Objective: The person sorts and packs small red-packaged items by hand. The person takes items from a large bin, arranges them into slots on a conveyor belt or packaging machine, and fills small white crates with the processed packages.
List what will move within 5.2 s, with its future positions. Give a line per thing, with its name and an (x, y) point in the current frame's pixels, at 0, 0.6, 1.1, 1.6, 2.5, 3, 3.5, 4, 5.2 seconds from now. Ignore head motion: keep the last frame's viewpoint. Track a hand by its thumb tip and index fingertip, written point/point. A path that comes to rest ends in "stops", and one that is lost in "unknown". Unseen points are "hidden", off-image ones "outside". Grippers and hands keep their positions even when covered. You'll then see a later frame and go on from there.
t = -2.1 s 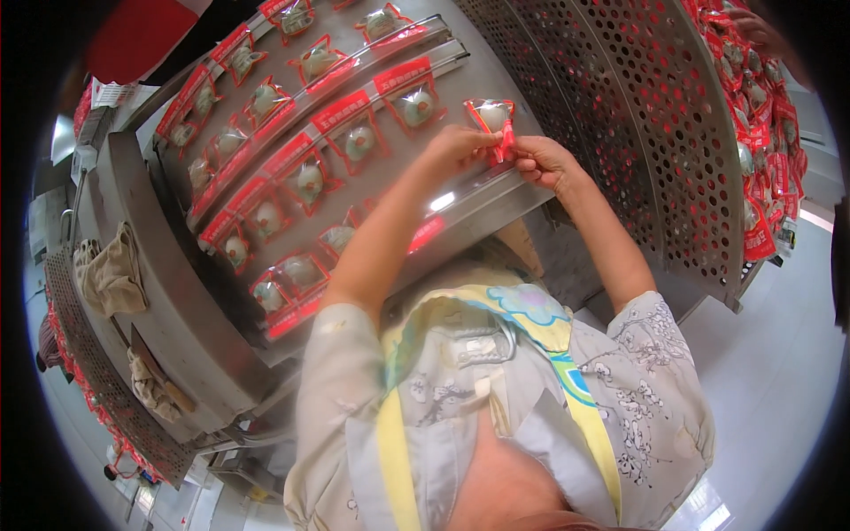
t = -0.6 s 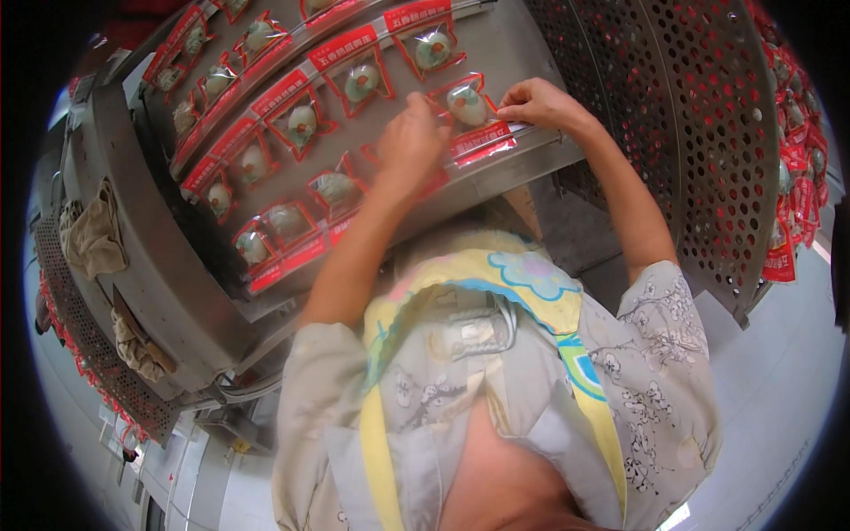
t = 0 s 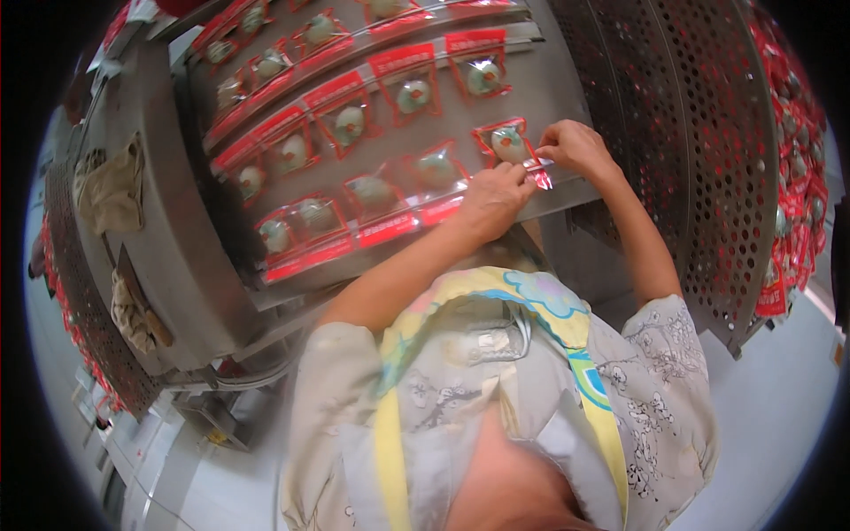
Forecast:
red egg packet: (510, 147) (502, 165) (502, 165) (502, 165) (502, 165) (502, 165) (502, 165) (502, 165) hidden
steel vacuum sealer lid with handle: (146, 226) (146, 226) (146, 226) (146, 226) (146, 226) (146, 226) (133, 286) (149, 226) (213, 103)
left hand: (518, 202)/(527, 182) (356, 137)/(363, 116) (305, 167)/(304, 144) (306, 162)/(300, 136) (326, 255)/(320, 233) (326, 319)/(356, 309) (222, 434)/(213, 422) (225, 420)/(221, 416) (212, 417)/(196, 412)
right hand: (532, 151)/(541, 143) (357, 81)/(348, 63) (290, 107)/(287, 91) (278, 109)/(283, 93) (317, 250)/(321, 247) (343, 340)/(339, 343) (229, 410)/(215, 402) (204, 371)/(200, 365) (327, 437)/(312, 422)

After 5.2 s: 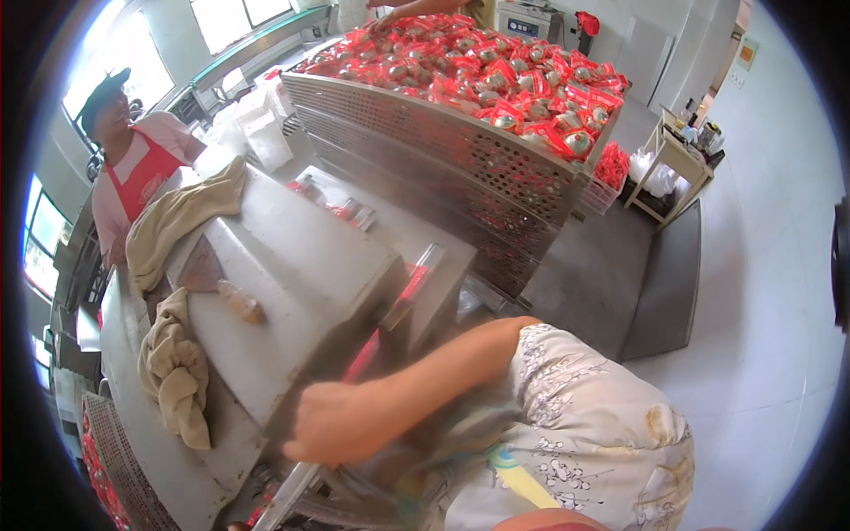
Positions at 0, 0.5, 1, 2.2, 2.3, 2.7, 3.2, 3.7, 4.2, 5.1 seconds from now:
steel vacuum sealer lid with handle: (232, 312) (319, 286) (332, 288) (320, 292) (318, 293) (320, 284) (324, 289) stops
red egg packet: hidden (576, 142) (576, 142) (576, 142) (568, 139) (541, 129) (562, 129) (559, 149) (560, 157) hidden
left hand: outside (350, 444)/(349, 449) (380, 445)/(361, 448) (373, 424)/(367, 422) (374, 423)/(369, 421) (376, 424)/(371, 422) (377, 428)/(371, 422) stops
right hand: (342, 465)/(320, 440) (436, 349)/(429, 341) (439, 346)/(435, 340) (520, 165)/(528, 139) (522, 141)/(530, 137) (547, 121)/(540, 120) (569, 122)/(565, 120) (569, 151)/(567, 141) (577, 156)/(562, 146) (535, 129)/(522, 102)

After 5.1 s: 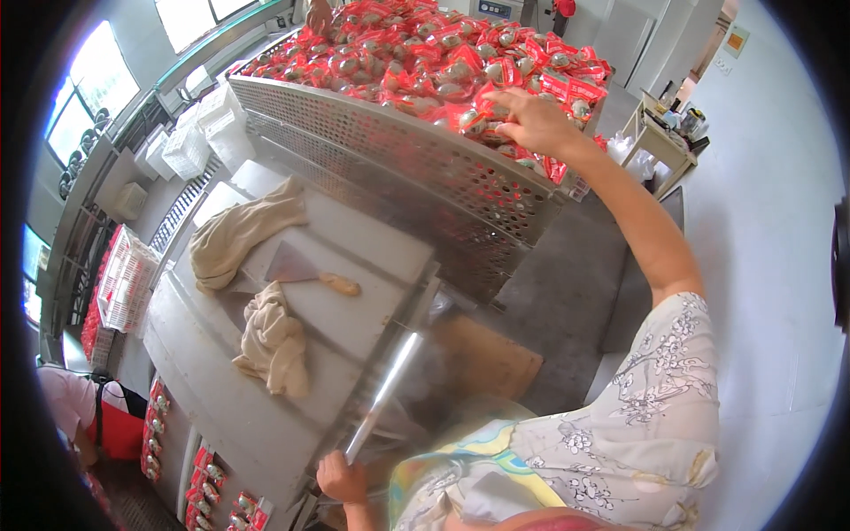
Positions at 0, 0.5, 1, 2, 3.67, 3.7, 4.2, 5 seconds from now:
steel vacuum sealer lid with handle: (282, 319) (285, 314) (287, 315) (271, 338) (167, 499) stops
red egg packet: (499, 109) (512, 96) (493, 113) hidden hidden hidden hidden hidden
bunch of sealed red egg packets: hidden hidden hidden (241, 512) (236, 522) (236, 524) (217, 514) outside
left hand: (347, 459)/(344, 462) (349, 460)/(345, 464) (356, 456)/(344, 464) (358, 456)/(347, 450) outside outside outside/(212, 529) outside
right hand: (503, 131)/(487, 99) (535, 87)/(521, 92) (508, 105)/(496, 106) (446, 146)/(461, 134) (252, 521)/(235, 498) (251, 522)/(234, 499) (220, 508)/(211, 486) (188, 527)/(189, 520)

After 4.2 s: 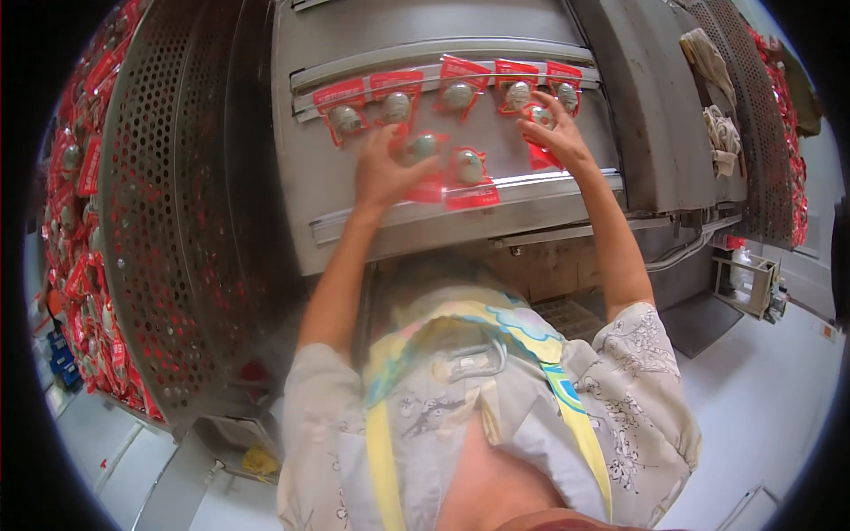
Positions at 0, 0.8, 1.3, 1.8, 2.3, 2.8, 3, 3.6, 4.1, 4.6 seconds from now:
bunch of sealed red egg packets: (420, 162) (389, 142) (78, 304) (87, 270) hidden hidden hidden hidden hidden hidden
bunch of sealed red egg packets: (541, 130) (479, 126) (55, 250) (83, 206) hidden hidden hidden hidden hidden hidden
bunch of sealed red egg packets: (371, 108) (371, 108) (371, 108) (371, 108) (371, 108) (369, 104) (374, 102) (426, 92) (332, 91) (50, 324)
bunch of sealed red egg packets: (542, 89) (542, 89) (542, 89) (542, 89) (542, 89) (528, 86) (515, 87) (471, 86) (388, 42) (56, 238)
left hand: (431, 160)/(402, 131) (423, 107)/(400, 90) (74, 314)/(64, 318) (95, 284)/(79, 283) (64, 225)/(48, 222) (412, 120)/(362, 99) (412, 109)/(368, 97) (413, 93)/(422, 100) (275, 61)/(327, 65) (47, 322)/(61, 324)
right hand: (521, 127)/(533, 99) (467, 88)/(430, 84) (79, 273)/(46, 219) (87, 223)/(81, 176) (277, 97)/(271, 48) (496, 102)/(533, 78) (485, 101)/(515, 79) (479, 95)/(476, 79) (429, 46)/(386, 37) (61, 246)/(57, 205)

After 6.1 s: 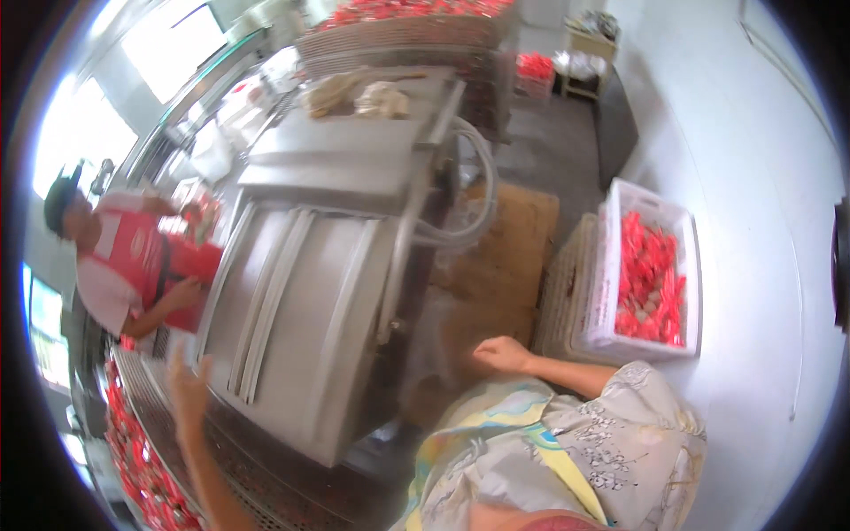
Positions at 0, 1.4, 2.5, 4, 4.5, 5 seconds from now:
bunch of unsealed red egg packets: hidden hidden hidden (633, 324) (642, 310) (661, 279)
left hand: (203, 367)/(181, 344) (615, 357)/(626, 323) (629, 335)/(631, 331) (629, 312)/(630, 310) (638, 301)/(636, 299) (656, 279)/(658, 276)
right hand: (477, 355)/(476, 355) (639, 345)/(646, 327) (656, 324)/(677, 304) (681, 284)/(683, 285) (689, 289)/(692, 290) (678, 296)/(678, 290)

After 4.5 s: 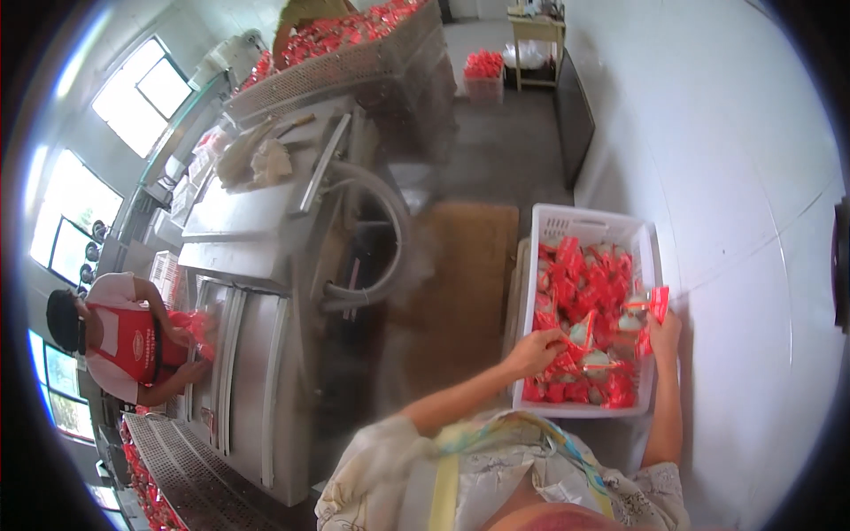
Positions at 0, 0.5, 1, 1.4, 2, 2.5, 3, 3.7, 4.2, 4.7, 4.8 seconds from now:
bunch of unsealed red egg packets: (578, 352) (595, 316) (590, 324) (385, 348) (231, 362) (246, 359) (256, 377) stops
bunch of unsealed red egg packets: (643, 319) (627, 328) (619, 340) (524, 328) (272, 302) (257, 329) (262, 320) stops
red egg packet: hidden hidden hidden hidden hidden hidden hidden (223, 371) (223, 417) (239, 426) (242, 425)
left hand: (564, 347)/(565, 342) (582, 323)/(586, 317) (561, 325)/(567, 324) (343, 345)/(355, 342) (215, 370)/(219, 367) (240, 355)/(233, 357) (264, 399)/(239, 389) (235, 379)/(228, 372) (217, 426)/(220, 423) (227, 436)/(230, 433) (230, 435)/(234, 434)
right hand: (649, 313)/(653, 312) (633, 323)/(634, 315) (631, 335)/(642, 337) (506, 318)/(514, 309) (247, 303)/(253, 294) (238, 331)/(239, 324) (252, 304)/(250, 298) (215, 364)/(210, 360) (221, 412)/(226, 409) (236, 409)/(244, 409) (240, 410)/(249, 410)

